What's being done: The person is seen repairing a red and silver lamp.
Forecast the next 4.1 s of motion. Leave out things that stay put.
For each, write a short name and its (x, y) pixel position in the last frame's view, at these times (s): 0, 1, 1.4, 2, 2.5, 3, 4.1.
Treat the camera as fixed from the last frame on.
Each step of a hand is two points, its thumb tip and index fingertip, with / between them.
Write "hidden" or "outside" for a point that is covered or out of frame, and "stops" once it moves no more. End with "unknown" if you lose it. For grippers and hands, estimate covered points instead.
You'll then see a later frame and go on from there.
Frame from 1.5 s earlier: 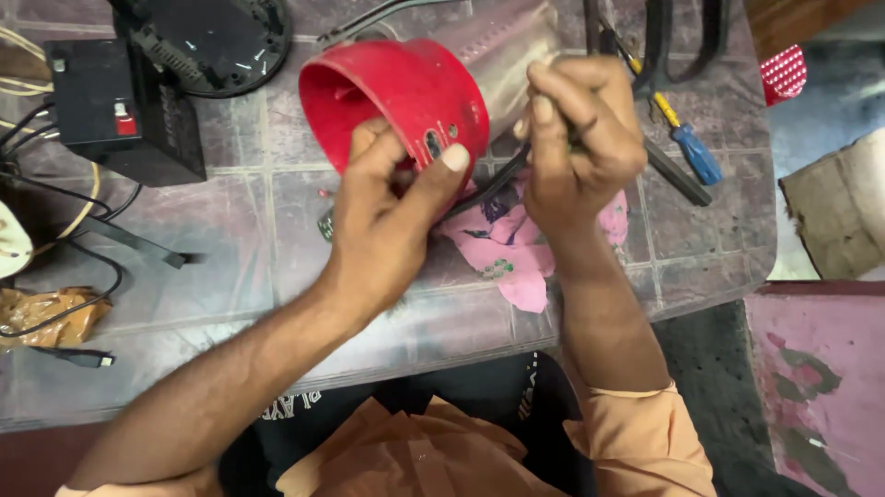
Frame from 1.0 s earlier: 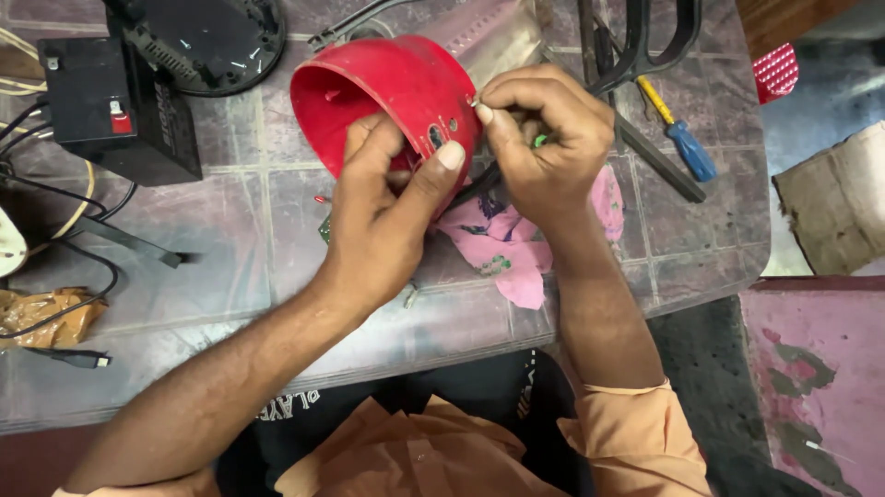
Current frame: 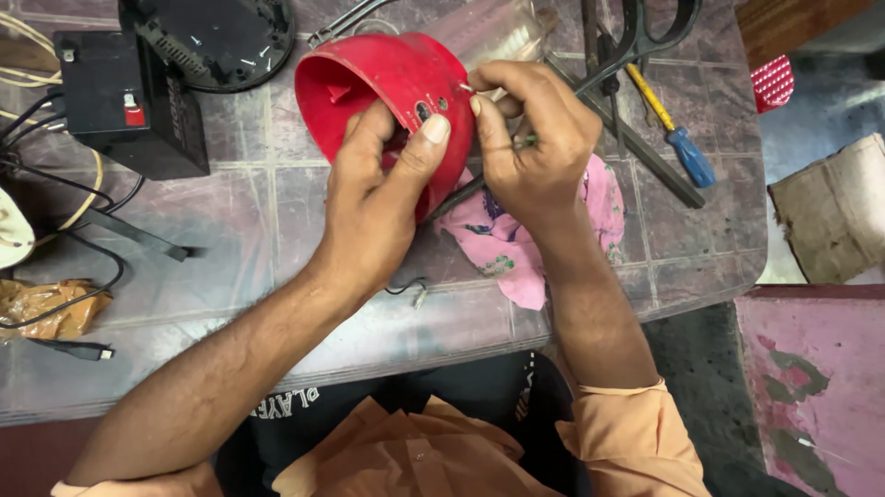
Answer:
red and silver lamp: (422, 91) (417, 89) (407, 85) (405, 79) (412, 90) (406, 100) (409, 87)
green-handled screwdriver: (528, 135) (523, 110) (524, 72) hidden hidden (511, 123) hidden
small silver screw: (466, 87) (458, 83) (448, 75) (434, 65) (437, 69) (415, 52) (415, 52)
left hand: (438, 129)/(438, 104) (431, 127)/(433, 103) (419, 113)/(423, 86) (399, 98)/(417, 82) (296, 6)/(266, 79) (351, 66)/(334, 30) (400, 101)/(345, 16)
right hand: (476, 92)/(482, 71) (474, 73)/(485, 68) (456, 63)/(466, 61) (450, 63)/(451, 60) (454, 78)/(450, 57) (499, 126)/(508, 53) outside

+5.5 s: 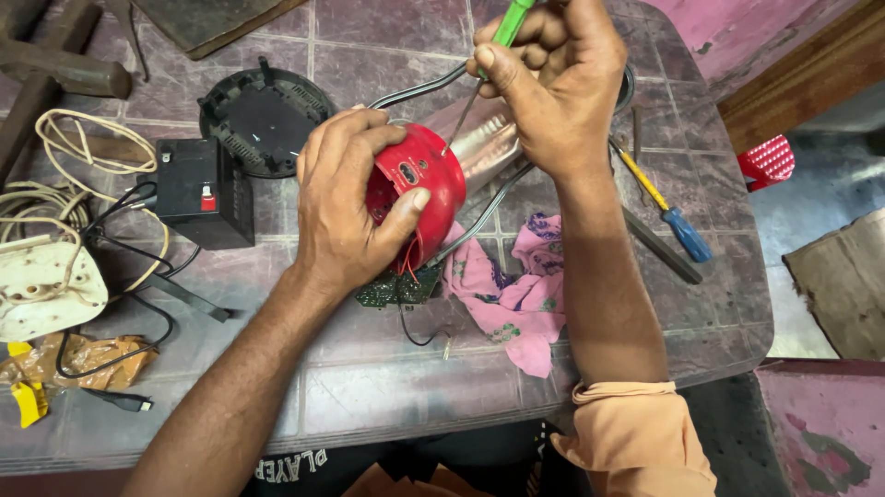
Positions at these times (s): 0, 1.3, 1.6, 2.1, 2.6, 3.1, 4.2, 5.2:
green-handled screwdriver: (494, 55) (484, 65) (485, 67) (487, 77) (484, 71) (467, 75) stops
left hand: (427, 194)/(395, 130) (423, 191)/(394, 131) (423, 192)/(394, 131) (422, 192)/(395, 131) (436, 145)/(437, 133) (435, 147)/(431, 142) (435, 153)/(434, 136) (414, 125)/(436, 109)
right hand: (487, 44)/outside (470, 61)/(511, 13) (466, 60)/(511, 9) (454, 69)/(518, 15) (458, 70)/(502, 26) (448, 84)/(481, 1) (487, 55)/(497, 6) (505, 41)/outside

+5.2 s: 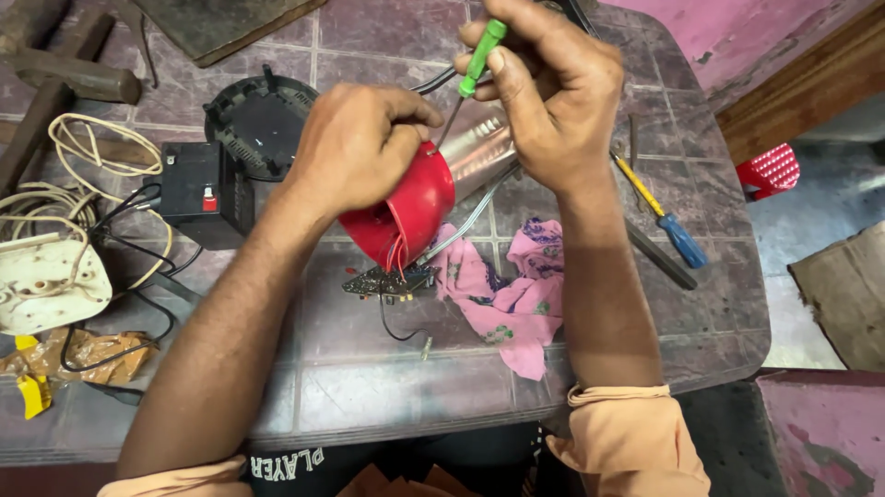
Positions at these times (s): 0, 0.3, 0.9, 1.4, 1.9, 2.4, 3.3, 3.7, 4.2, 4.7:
red and silver lamp: (433, 182) (433, 182) (431, 181) (432, 179) (430, 182) (431, 179) (444, 199) (452, 203) (434, 186) (437, 193)
green-handled screwdriver: (467, 86) (473, 82) (466, 89) (467, 84) (454, 79) (469, 56) (537, 146) (560, 158) (557, 231) (498, 211)
small silver screw: (430, 152) (428, 152) (428, 150) (424, 146) (410, 143) (433, 196) stops
left hand: (411, 131)/(433, 117) (411, 134)/(428, 124) (427, 134)/(437, 118) (423, 129)/(431, 116) (406, 126)/(425, 117) (427, 128)/(434, 112) (415, 210)/(444, 141) (435, 260)/(399, 123) (428, 221)/(397, 135) (437, 211)/(405, 151)
right hand: (496, 51)/(495, 6) (499, 48)/(510, 1) (492, 60)/(494, 19) (496, 56)/(500, 5) (489, 43)/outside (502, 4)/outside (563, 124)/(583, 62) (582, 145)/(623, 119) (589, 235)/(559, 198) (505, 227)/(502, 213)

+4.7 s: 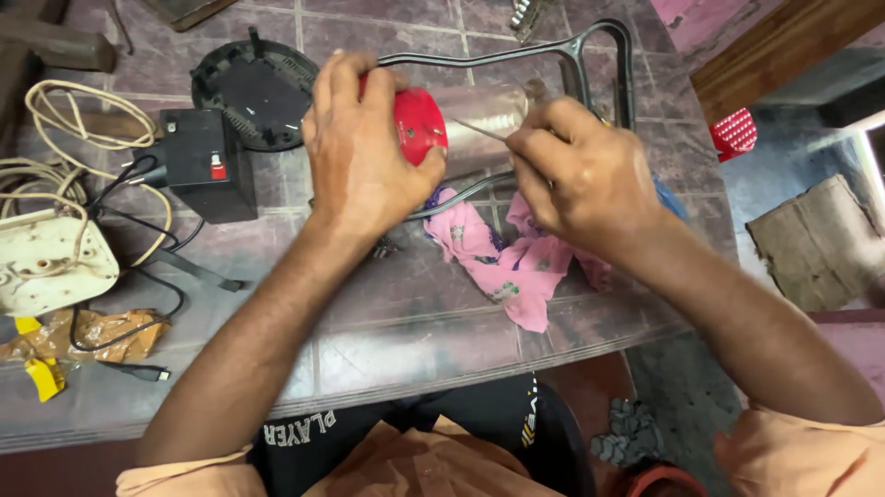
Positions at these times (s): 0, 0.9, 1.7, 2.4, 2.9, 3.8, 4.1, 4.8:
green-handled screwdriver: (506, 141) (486, 163) (477, 120) (504, 118) (482, 118) (486, 111) (478, 117) (480, 118)
right hand: (513, 158)/(511, 142) (496, 177)/(489, 167) (499, 127)/(493, 119) (492, 151)/(498, 111) (486, 128)/(519, 110) (490, 124)/(507, 102) (484, 114)/(528, 106) (486, 118)/(511, 110)

